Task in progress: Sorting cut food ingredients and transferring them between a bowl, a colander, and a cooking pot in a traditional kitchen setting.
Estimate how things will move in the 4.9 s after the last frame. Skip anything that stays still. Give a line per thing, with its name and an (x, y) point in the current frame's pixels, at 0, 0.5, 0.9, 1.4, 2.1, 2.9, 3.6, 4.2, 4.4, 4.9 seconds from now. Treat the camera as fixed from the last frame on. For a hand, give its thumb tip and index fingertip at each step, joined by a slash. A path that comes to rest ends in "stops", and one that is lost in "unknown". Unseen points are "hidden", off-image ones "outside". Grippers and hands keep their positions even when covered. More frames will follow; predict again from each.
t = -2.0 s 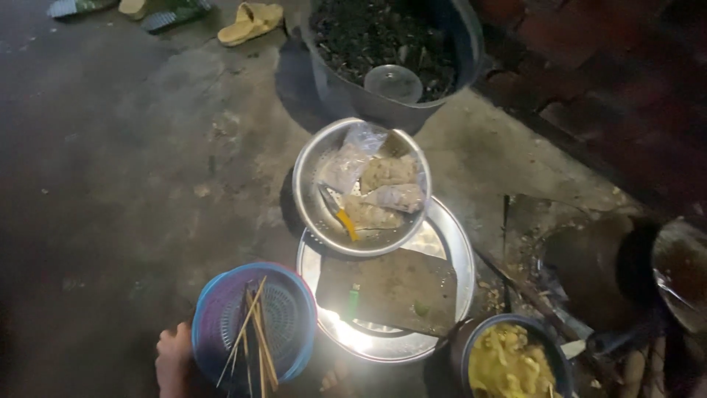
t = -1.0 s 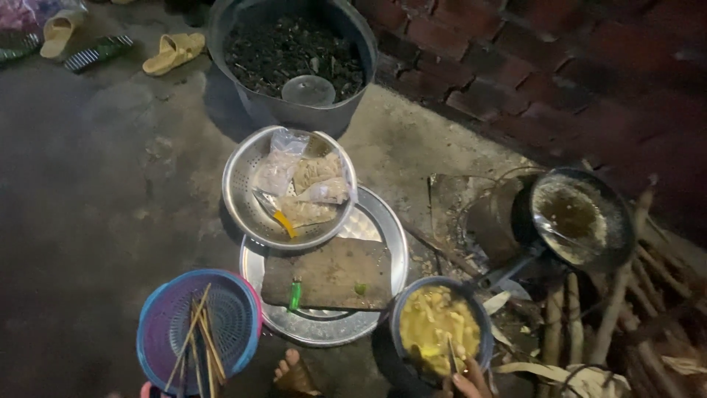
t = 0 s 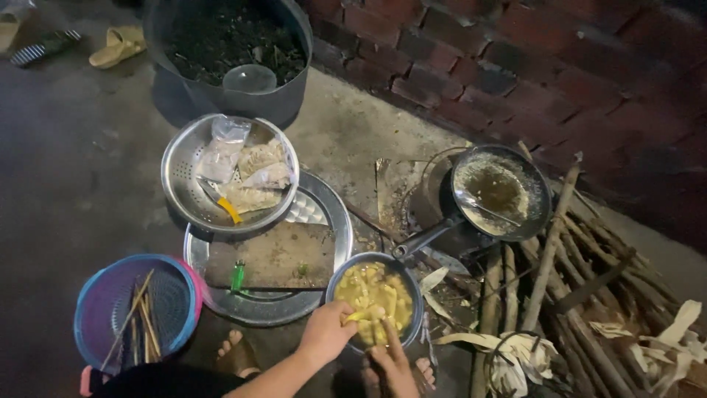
curved yellow food strip: (358, 316) (355, 312) (372, 309) hidden hidden hidden hidden hidden hidden hidden
left hand: (352, 328)/(350, 316) (354, 320)/(351, 308) (355, 319)/(362, 311) (361, 322)/(360, 298) (352, 328)/(363, 307) (349, 322)/(357, 307) (354, 310)/(357, 304) (355, 306)/(359, 293) (355, 306)/(359, 303) (359, 311)/(362, 303)
right hand: (376, 350)/(384, 321) (372, 350)/(386, 320) (372, 349)/(388, 315) (373, 348)/(394, 317) (381, 348)/(387, 318) (378, 335)/(381, 315) (381, 340)/(383, 335) (376, 337)/(387, 314) (370, 342)/(379, 320) (382, 337)/(383, 316)

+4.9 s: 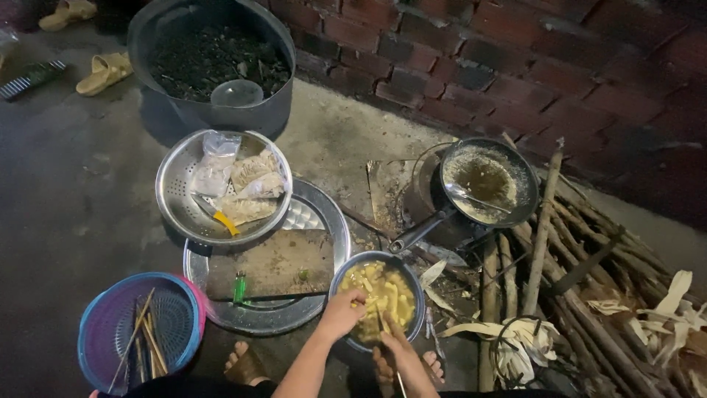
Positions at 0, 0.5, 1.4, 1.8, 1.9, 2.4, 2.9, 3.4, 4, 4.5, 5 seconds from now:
left hand: (361, 311)/(363, 303) (362, 315)/(364, 307) (368, 310)/(368, 303) (370, 314)/(368, 306) (370, 315)/(368, 307) (363, 304)/(360, 288) (360, 317)/(372, 299) (361, 308)/(363, 300) (361, 300)/(365, 299) (368, 321)/(376, 306) (365, 314)/(371, 308)
right hand: (384, 334)/(385, 314) (384, 333)/(384, 315) (391, 329)/(389, 311) (391, 328)/(391, 312) (392, 327)/(390, 310) (383, 338)/(381, 326) (378, 337)/(382, 321) (380, 337)/(384, 319) (386, 331)/(387, 311) (392, 331)/(388, 311) (401, 330)/(391, 320)

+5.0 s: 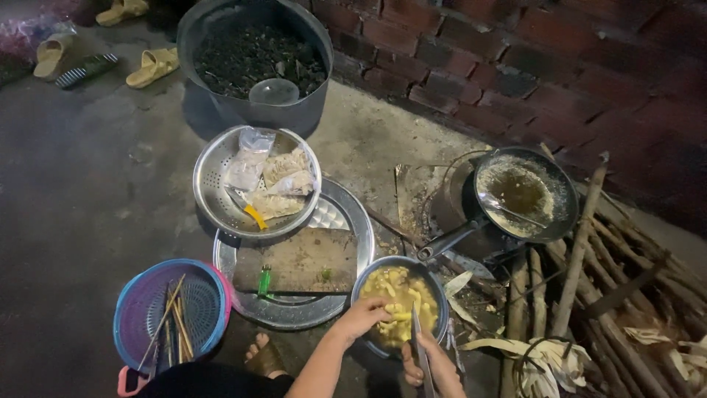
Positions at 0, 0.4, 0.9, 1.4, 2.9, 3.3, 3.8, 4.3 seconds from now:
metal kitchen knife: (418, 335) (406, 336) (413, 337) (411, 338) (405, 334) (400, 336) (407, 335) (399, 336)
left hand: (386, 317)/(392, 311) (387, 315)/(391, 311) (382, 313)/(388, 310) (382, 310)/(393, 301) (387, 316)/(394, 305) (389, 310)/(383, 322) (388, 313)/(388, 323) (389, 312)/(390, 322)
right hand: (420, 336)/(411, 325) (407, 337)/(408, 317) (415, 334)/(405, 318) (410, 335)/(408, 316) (400, 348)/(416, 322) stops

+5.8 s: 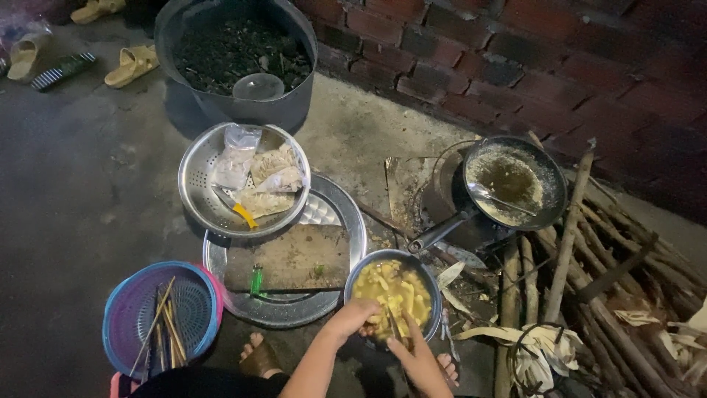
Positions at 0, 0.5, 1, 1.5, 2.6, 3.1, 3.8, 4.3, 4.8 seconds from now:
metal kitchen knife: (394, 329) (392, 331) (392, 337) (404, 343) (403, 349) (411, 350) (411, 351) (406, 350) (399, 349)
left hand: (377, 313)/(376, 319) (375, 316)/(385, 304) (378, 315)/(384, 306) (362, 302)/(359, 292) (379, 305)/(382, 304) (380, 310)/(378, 305) (382, 314)/(382, 305) (381, 312)/(382, 297) (378, 302)/(384, 302)
right hand: (391, 343)/(404, 315) (387, 344)/(403, 315) (388, 339)/(396, 315) (400, 336)/(404, 319) (397, 335)/(402, 314) (403, 333)/(408, 313) (403, 329)/(407, 311) (400, 333)/(403, 313) (392, 334)/(399, 313)

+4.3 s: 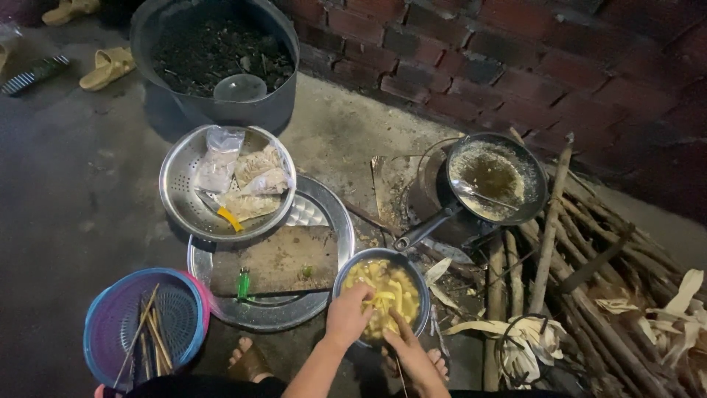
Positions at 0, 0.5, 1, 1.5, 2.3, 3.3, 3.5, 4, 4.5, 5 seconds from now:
left hand: (369, 312)/(369, 296) (365, 302)/(372, 301) (366, 304)/(366, 302) (362, 303)/(361, 306) (358, 301)/(357, 278) (368, 314)/(372, 293) (368, 316)/(372, 295) (371, 314)/(372, 300) (368, 311)/(372, 288) (365, 310)/(370, 299)
right hand: (388, 332)/(391, 312) (380, 333)/(387, 312) (381, 337)/(386, 314) (381, 336)/(387, 314) (375, 341)/(388, 312) (389, 329)/(393, 306) (384, 333)/(387, 310) (384, 333)/(388, 311) (380, 338)/(384, 317) (382, 339)/(386, 321)

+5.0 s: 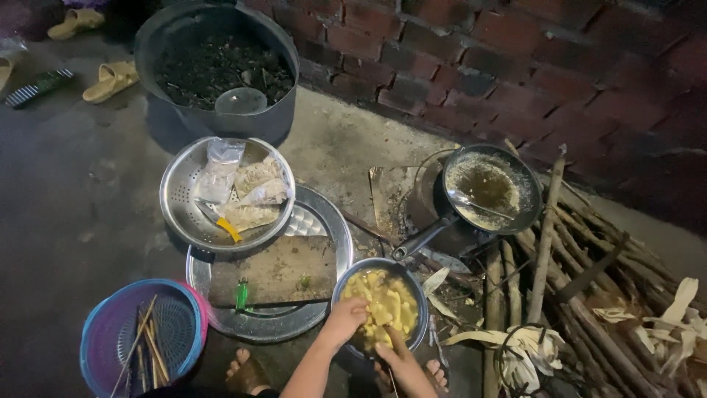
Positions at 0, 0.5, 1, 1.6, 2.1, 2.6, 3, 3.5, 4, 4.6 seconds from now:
metal kitchen knife: (387, 359) (379, 341) (391, 334) (387, 333) (394, 331) (391, 332) (385, 350) (397, 333) (390, 349) (404, 349)
left hand: (364, 317)/(368, 305) (361, 320)/(371, 314) (363, 321)/(372, 313) (365, 321)/(368, 318) (362, 319)/(369, 315) (363, 314)/(370, 304) (367, 310)/(372, 310) (364, 310)/(369, 306) (367, 330)/(366, 317) (375, 318)/(374, 318)
right hand: (380, 345)/(384, 328) (378, 348)/(382, 327) (391, 340)/(385, 326) (386, 342)/(385, 329) (395, 339)/(390, 324) (391, 340)/(388, 324) (383, 347)/(385, 326) (394, 336)/(388, 323) (386, 338)/(385, 328) (393, 325)/(395, 317)

